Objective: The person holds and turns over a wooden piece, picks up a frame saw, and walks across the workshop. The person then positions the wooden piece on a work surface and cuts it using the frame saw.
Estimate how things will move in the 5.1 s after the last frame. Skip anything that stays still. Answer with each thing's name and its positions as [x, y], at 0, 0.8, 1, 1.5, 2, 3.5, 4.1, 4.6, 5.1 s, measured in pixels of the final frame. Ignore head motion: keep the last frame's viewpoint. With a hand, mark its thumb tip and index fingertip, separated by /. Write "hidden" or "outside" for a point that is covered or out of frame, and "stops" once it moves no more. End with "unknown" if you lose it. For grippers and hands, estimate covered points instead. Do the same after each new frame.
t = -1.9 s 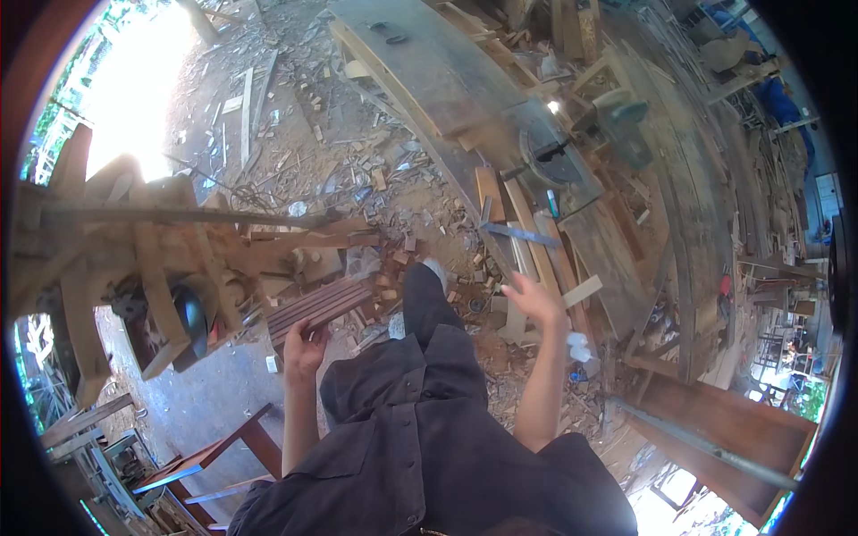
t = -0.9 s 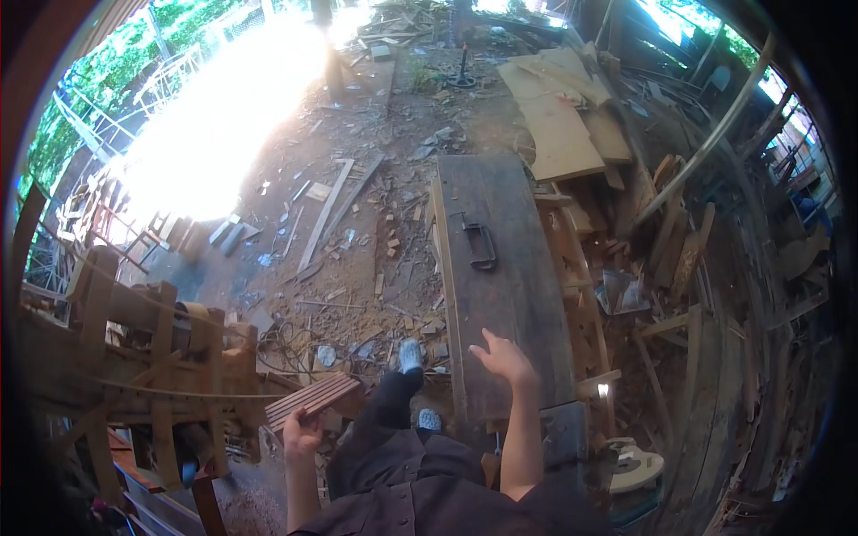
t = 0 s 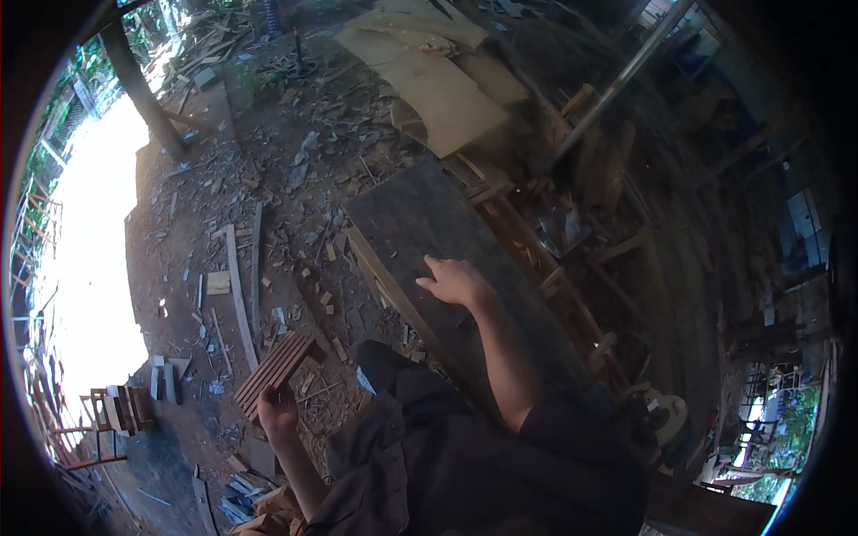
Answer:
small slatted wooden stool: [276, 371] [248, 226] [247, 210] [228, 175] [233, 137] [275, 116] [293, 112] [320, 137] [333, 163]
left hand: [266, 386]/[269, 378] [233, 236]/[241, 233] [231, 219]/[239, 214] [217, 180]/[224, 177] [219, 143]/[222, 143] [221, 103]/[223, 112] [227, 97]/[226, 105] [235, 99]/[238, 105] [241, 104]/[245, 112]
right hand: [419, 281]/[427, 258] [386, 183]/[400, 176] [369, 154]/[384, 146] [334, 118]/[352, 112] [269, 102]/[287, 97] [287, 98]/[273, 118] [295, 110]/[285, 118] [320, 146]/[300, 139] [334, 166]/[316, 161]

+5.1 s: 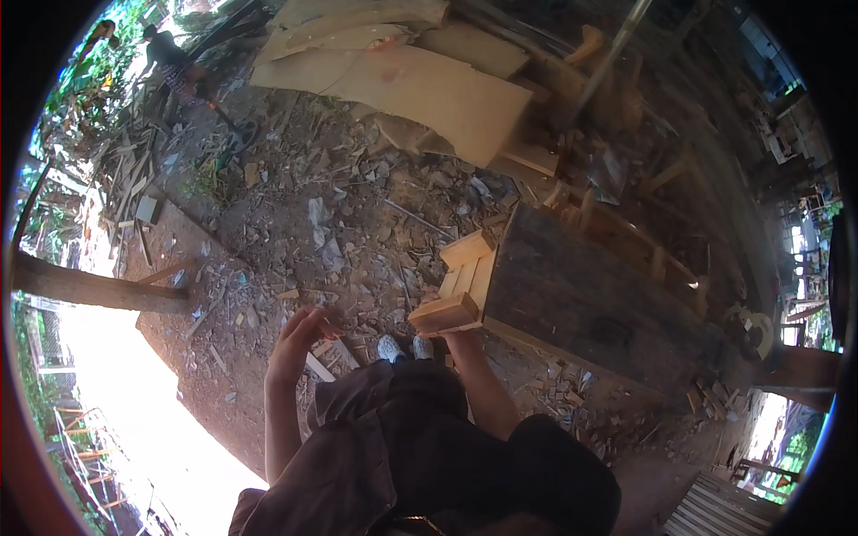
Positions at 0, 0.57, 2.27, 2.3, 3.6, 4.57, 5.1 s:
small slatted wooden stool: [459, 283] [446, 282] [425, 267] [433, 268] [258, 309] [177, 296] [207, 272]
left hand: [313, 313]/[327, 316] [321, 309]/[336, 308] [238, 237]/[245, 237] [240, 227]/[246, 228] [222, 212]/[223, 213] [238, 181]/[245, 186] [217, 205]/[226, 211]
right hand: [461, 285]/[434, 290] [459, 289]/[433, 295] [424, 276]/[406, 270] [426, 273]/[409, 268] [254, 321]/[260, 321] [165, 301]/[181, 297] [201, 281]/[212, 277]

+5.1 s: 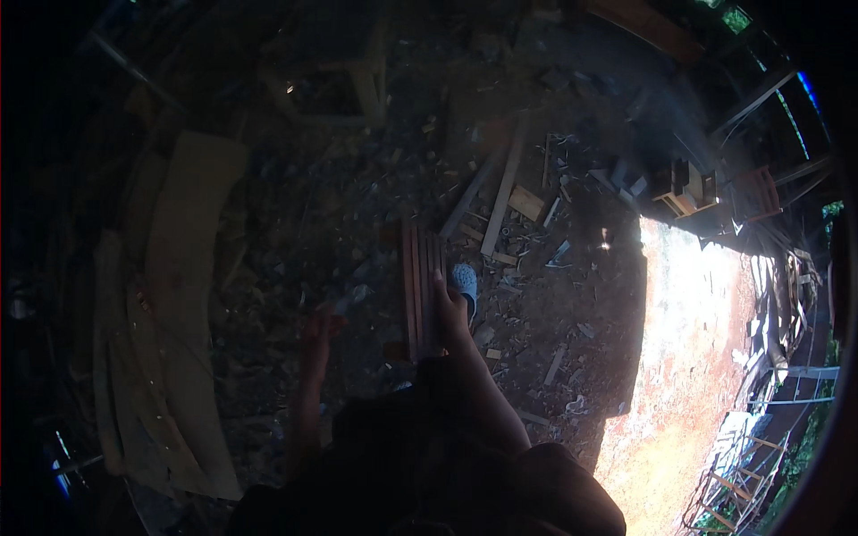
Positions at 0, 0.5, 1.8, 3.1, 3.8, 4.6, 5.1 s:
small slatted wooden stool: [424, 288] [407, 116] outside outside outside outside outside
left hand: [320, 312]/[329, 307] [355, 148]/[367, 158] outside outside/[436, 2] [455, 9]/[452, 19] [478, 31]/[479, 38] [478, 33]/[480, 42]
right hand: [437, 273]/[430, 289] [419, 91]/[423, 117] outside outside outside outside outside

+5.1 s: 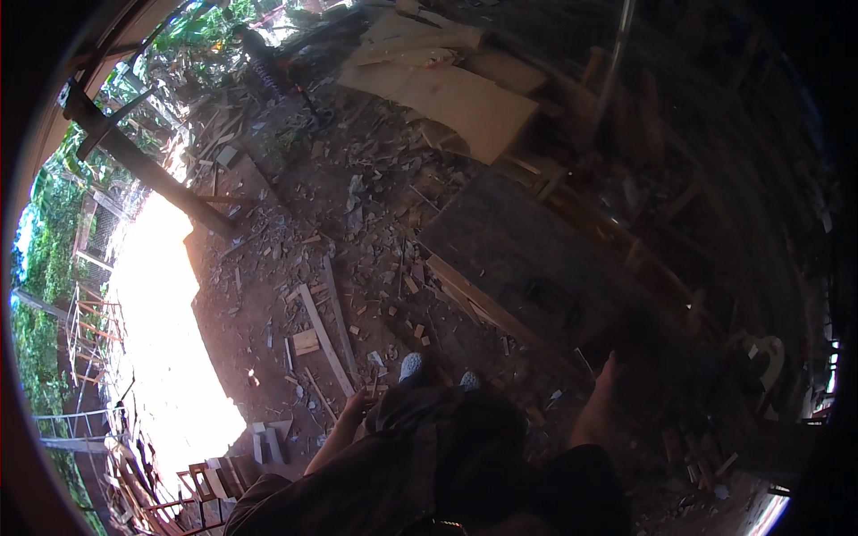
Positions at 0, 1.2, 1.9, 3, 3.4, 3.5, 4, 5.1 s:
left hand: [361, 385]/[367, 391] [366, 396]/[372, 402] [321, 384]/[328, 390] [261, 224]/[259, 231] [234, 183]/[235, 189] [239, 184]/[242, 190] [223, 91]/[225, 95] [246, 101]/[245, 105]

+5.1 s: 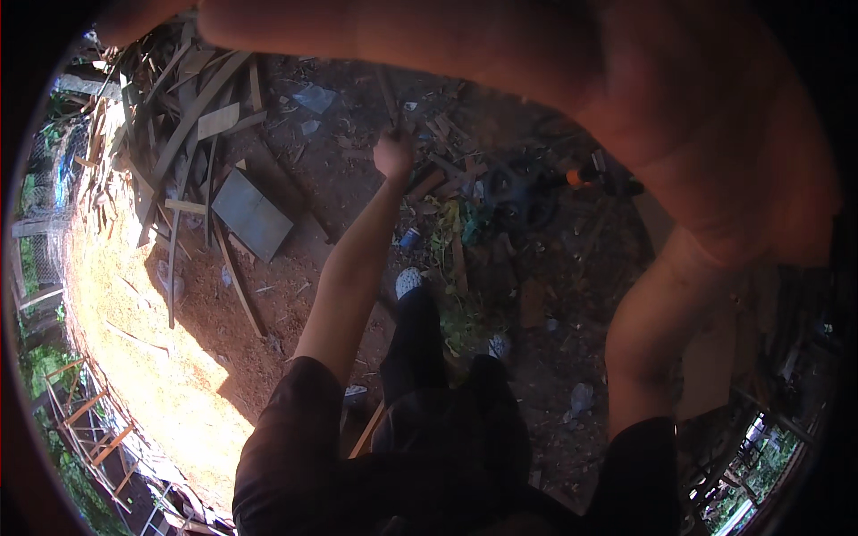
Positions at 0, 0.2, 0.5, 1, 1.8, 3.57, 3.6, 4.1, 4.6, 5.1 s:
wooden frame saw: [387, 96] [391, 109] [343, 236] outside outside outside outside outside outside outside
left hand: [415, 132]/[398, 134] [401, 156]/[391, 154] [353, 300]/[327, 289] outside outside outside outside outside outside outside

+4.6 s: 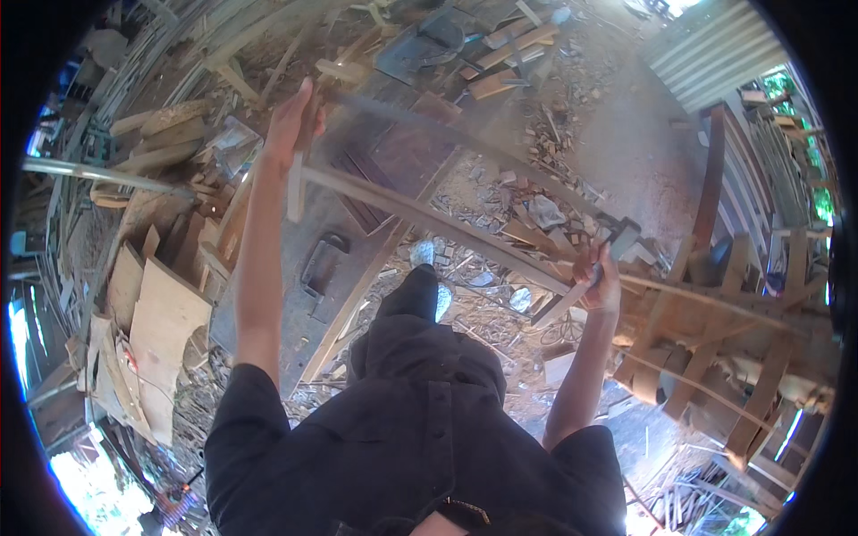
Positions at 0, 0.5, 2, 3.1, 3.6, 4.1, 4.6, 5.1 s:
small slatted wooden stool: [362, 194] [362, 194] [362, 194] [362, 194] [362, 194] [365, 190] [372, 135] [400, 140]
wooden frame saw: [436, 225] [464, 118] [392, 103] [430, 82] [416, 11] [508, 36] [621, 134] [632, 187]
left hand: [306, 85]/[318, 105] [332, 23]/[353, 35] [448, 150]/[444, 145] [492, 178]/[488, 158] [368, 195]/[348, 203] [345, 186]/[344, 191] [353, 151]/[358, 148] [380, 155]/[379, 151]
right hand: [609, 242]/[593, 256] [657, 150]/[634, 168] [449, 164]/[452, 145] [528, 75]/[514, 90] [532, 36]/[510, 34] [694, 122]/[663, 101] [694, 216]/[688, 204] [658, 222]/[655, 223]

